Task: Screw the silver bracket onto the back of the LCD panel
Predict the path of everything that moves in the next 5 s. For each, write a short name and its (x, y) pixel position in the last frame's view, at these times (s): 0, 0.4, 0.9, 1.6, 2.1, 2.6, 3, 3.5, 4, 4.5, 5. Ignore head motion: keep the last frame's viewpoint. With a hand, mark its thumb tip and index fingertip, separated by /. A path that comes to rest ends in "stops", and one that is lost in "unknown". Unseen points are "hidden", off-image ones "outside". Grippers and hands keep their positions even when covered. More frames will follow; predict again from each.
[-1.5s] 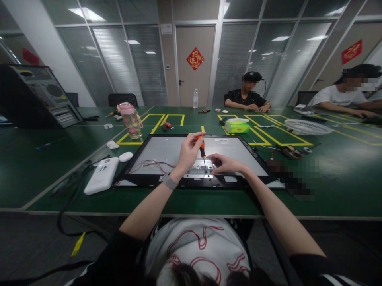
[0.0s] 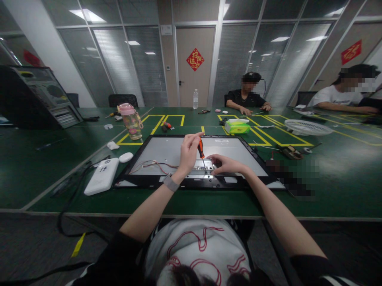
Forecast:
left hand: (198, 137)/(204, 134) (206, 142)/(206, 138) (205, 141)/(206, 139) (206, 140)/(207, 139) (205, 140)/(206, 137) (205, 141)/(205, 140) (198, 138)/(206, 135) (198, 137)/(207, 135) (198, 136)/(205, 137) (199, 136)/(206, 135) (202, 138)/(207, 137)

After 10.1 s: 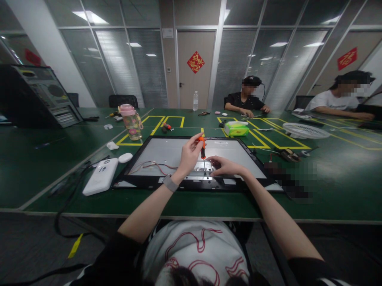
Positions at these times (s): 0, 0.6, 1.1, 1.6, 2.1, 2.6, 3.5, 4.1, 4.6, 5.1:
left hand: (202, 142)/(204, 133) (205, 144)/(206, 138) (205, 143)/(206, 138) (204, 143)/(206, 136) (200, 141)/(204, 136) (203, 142)/(205, 138) stops

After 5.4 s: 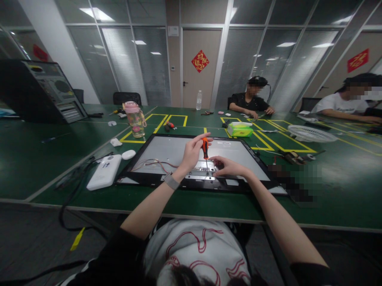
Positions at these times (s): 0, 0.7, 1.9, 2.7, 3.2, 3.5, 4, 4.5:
orange and black screwdriver: (205, 154) (206, 154) (207, 155) (208, 155) (208, 155) (208, 155) (195, 144) (188, 151)
left hand: (203, 139)/(211, 135) (207, 142)/(212, 136) (209, 143)/(213, 137) (214, 146)/(215, 139) (210, 147)/(216, 135) (211, 149)/(215, 136) (195, 137)/(190, 127) (193, 142)/(189, 132)

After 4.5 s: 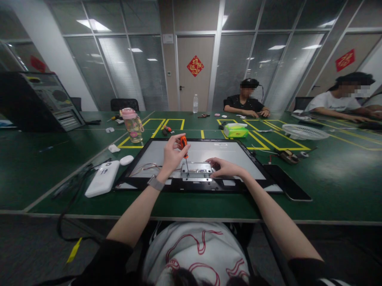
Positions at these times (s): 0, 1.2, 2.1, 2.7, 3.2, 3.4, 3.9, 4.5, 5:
orange and black screwdriver: (185, 153) (173, 145) (174, 146) (177, 147) (178, 148) (178, 148) (184, 153) (188, 154) (184, 155)
left hand: (189, 145)/(185, 135) (172, 136)/(163, 127) (174, 137)/(164, 127) (179, 139)/(172, 129) (180, 140)/(174, 129) (180, 140)/(173, 129) (188, 145)/(184, 134) (192, 150)/(191, 139) (183, 141)/(188, 141)
right hand: (211, 177)/(205, 163) (189, 175)/(185, 177) (186, 175)/(190, 178) (188, 177)/(190, 179) (188, 176)/(191, 179) (188, 176)/(191, 179) (191, 176)/(191, 178) (191, 176)/(195, 171) (210, 170)/(209, 161)

